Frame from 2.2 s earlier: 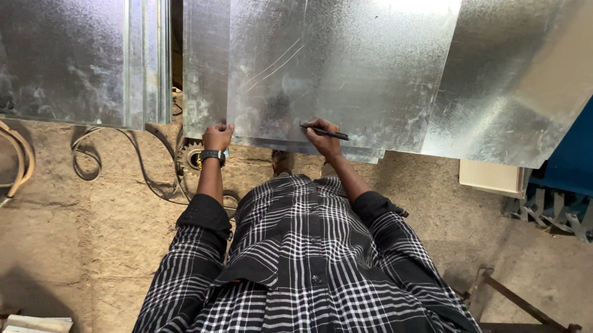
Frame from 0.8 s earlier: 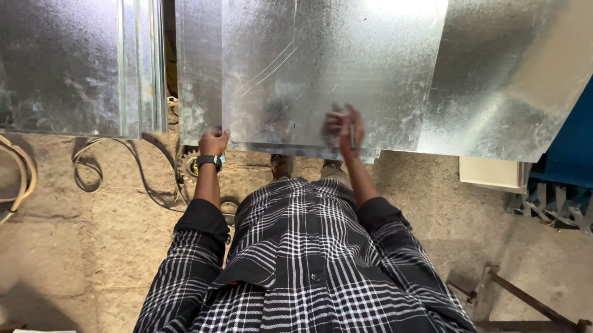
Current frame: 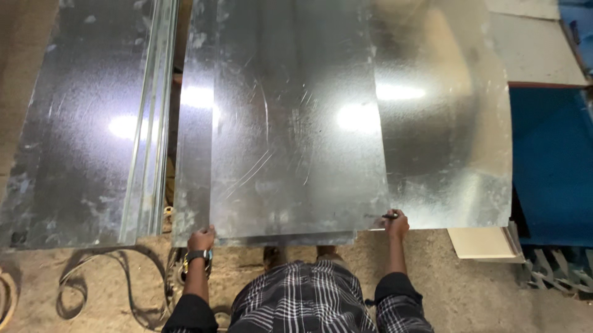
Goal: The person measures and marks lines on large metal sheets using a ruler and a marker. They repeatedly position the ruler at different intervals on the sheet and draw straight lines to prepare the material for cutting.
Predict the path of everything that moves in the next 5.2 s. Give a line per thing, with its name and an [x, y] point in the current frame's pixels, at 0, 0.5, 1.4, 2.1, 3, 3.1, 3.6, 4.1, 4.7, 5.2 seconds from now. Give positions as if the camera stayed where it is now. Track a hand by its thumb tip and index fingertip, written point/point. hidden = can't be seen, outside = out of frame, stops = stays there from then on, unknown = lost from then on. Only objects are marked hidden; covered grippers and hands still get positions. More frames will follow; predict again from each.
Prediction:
black marker pen: [385, 216] [388, 219] [399, 214] [411, 213] [495, 216] [493, 217] [484, 218] [408, 205] [334, 223] [356, 212]
blue tape measure with orange strap: hidden hidden hidden hidden hidden hidden hidden [278, 254] [221, 255] [211, 246]
large galvanized metal sheet: [296, 116] [301, 104] [303, 107] [308, 113] [380, 105] [377, 105] [374, 113] [434, 92] stops
large galvanized metal sheet: [196, 130] [196, 130] [196, 130] [196, 130] [196, 130] [196, 130] [196, 130] [196, 130] [248, 141] [244, 139]
left hand: [216, 220]/[212, 226] [213, 218]/[208, 225] [208, 218]/[202, 228] [202, 219]/[194, 224] [309, 227]/[302, 231] [306, 227]/[300, 231] [312, 235]/[300, 238] [289, 225]/[290, 235] [216, 228]/[223, 231] [198, 216]/[191, 228]
right hand: [388, 201]/[391, 199] [388, 205]/[390, 205] [388, 206]/[398, 209] [401, 207]/[409, 210] [482, 204]/[491, 207] [477, 207]/[489, 209] [469, 208]/[482, 208] [412, 188]/[406, 185] [328, 219]/[333, 211] [354, 207]/[359, 211]

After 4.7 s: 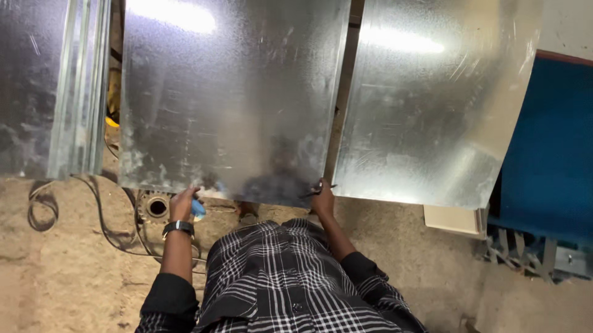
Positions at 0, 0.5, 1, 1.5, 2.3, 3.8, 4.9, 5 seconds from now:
black marker pen: [318, 191] [343, 184] [346, 188] [343, 190] [358, 189] [350, 195] [307, 213] [312, 211]
blue tape measure with orange strap: [196, 208] [186, 198] [177, 205] [173, 202] [189, 206] [177, 207] [289, 193] [292, 194]
large galvanized metal sheet: [230, 100] [231, 98] [248, 48] [271, 27] [266, 44] [255, 64] [251, 106] [251, 106]
left hand: [193, 180]/[200, 184] [173, 165]/[165, 176] [163, 174]/[172, 182] [155, 165]/[171, 171] [176, 177]/[187, 193] [165, 177]/[173, 185] [292, 213]/[303, 185] [289, 212]/[300, 188]
right hand: [313, 186]/[319, 178] [342, 178]/[346, 183] [345, 180]/[349, 186] [342, 179]/[345, 185] [356, 181]/[358, 188] [347, 185]/[350, 191] [296, 208]/[300, 199] [304, 206]/[307, 201]

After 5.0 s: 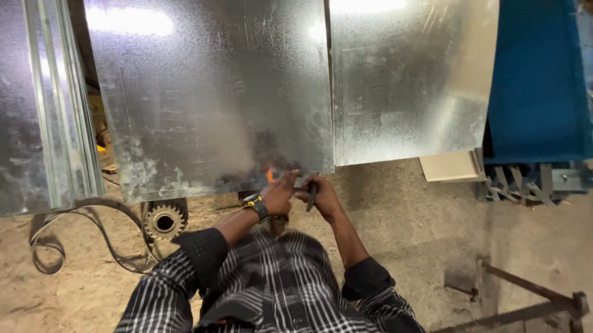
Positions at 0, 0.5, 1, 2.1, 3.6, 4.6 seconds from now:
black marker pen: [311, 195] [341, 163] [352, 163] [313, 186] [319, 182] [319, 179]
blue tape measure with orange strap: [287, 182] [251, 165] [260, 162] [265, 162] stops
left hand: [289, 201]/[295, 174] [210, 172]/[206, 172] [220, 167]/[219, 163] [220, 171]/[217, 168] stops
right hand: [302, 192]/[304, 185] [336, 154]/[339, 152] [351, 154]/[353, 150] [293, 170]/[294, 166] stops

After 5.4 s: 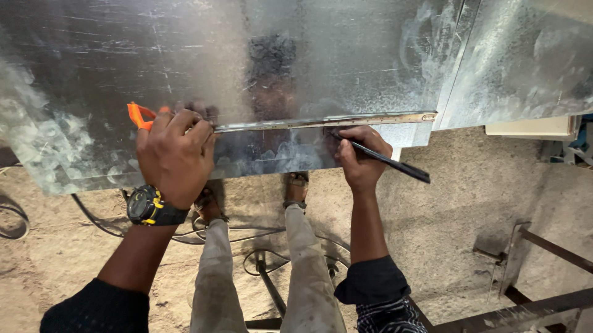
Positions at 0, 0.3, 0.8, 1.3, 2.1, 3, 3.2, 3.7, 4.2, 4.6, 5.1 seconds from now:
black marker pen: [382, 158] [376, 160] [382, 160] [408, 170] [329, 171] [326, 171] [326, 171] [328, 171] [332, 171] stops
left hand: [211, 135]/[206, 133] [211, 137]/[204, 133] [209, 137]/[201, 133] [154, 141]/[135, 135] [173, 142]/[165, 140] [172, 141]/[163, 138] stops
right hand: [345, 140]/[343, 135] [342, 140]/[340, 134] [345, 141]/[343, 136] [369, 146]/[368, 140] [291, 147]/[293, 139] [288, 146]/[290, 138] [288, 146]/[290, 138] [290, 146]/[292, 138] [294, 144]/[294, 138] stops

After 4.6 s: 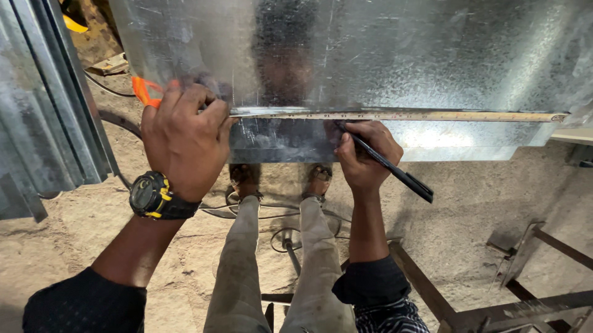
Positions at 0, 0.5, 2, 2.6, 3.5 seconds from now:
black marker pen: [385, 164] [387, 164] [391, 240] [338, 219] [377, 166]
blue tape measure with orange strap: [357, 116] [356, 116] [367, 197] [270, 166] [272, 133]
left hand: [229, 118]/[221, 114] [230, 120]/[222, 116] [296, 213]/[285, 198] [272, 165]/[279, 172] [263, 126]/[274, 144]
right hand: [347, 133]/[349, 125] [349, 133]/[349, 127] [405, 209]/[404, 207] [313, 201]/[329, 193] [362, 153]/[369, 147]

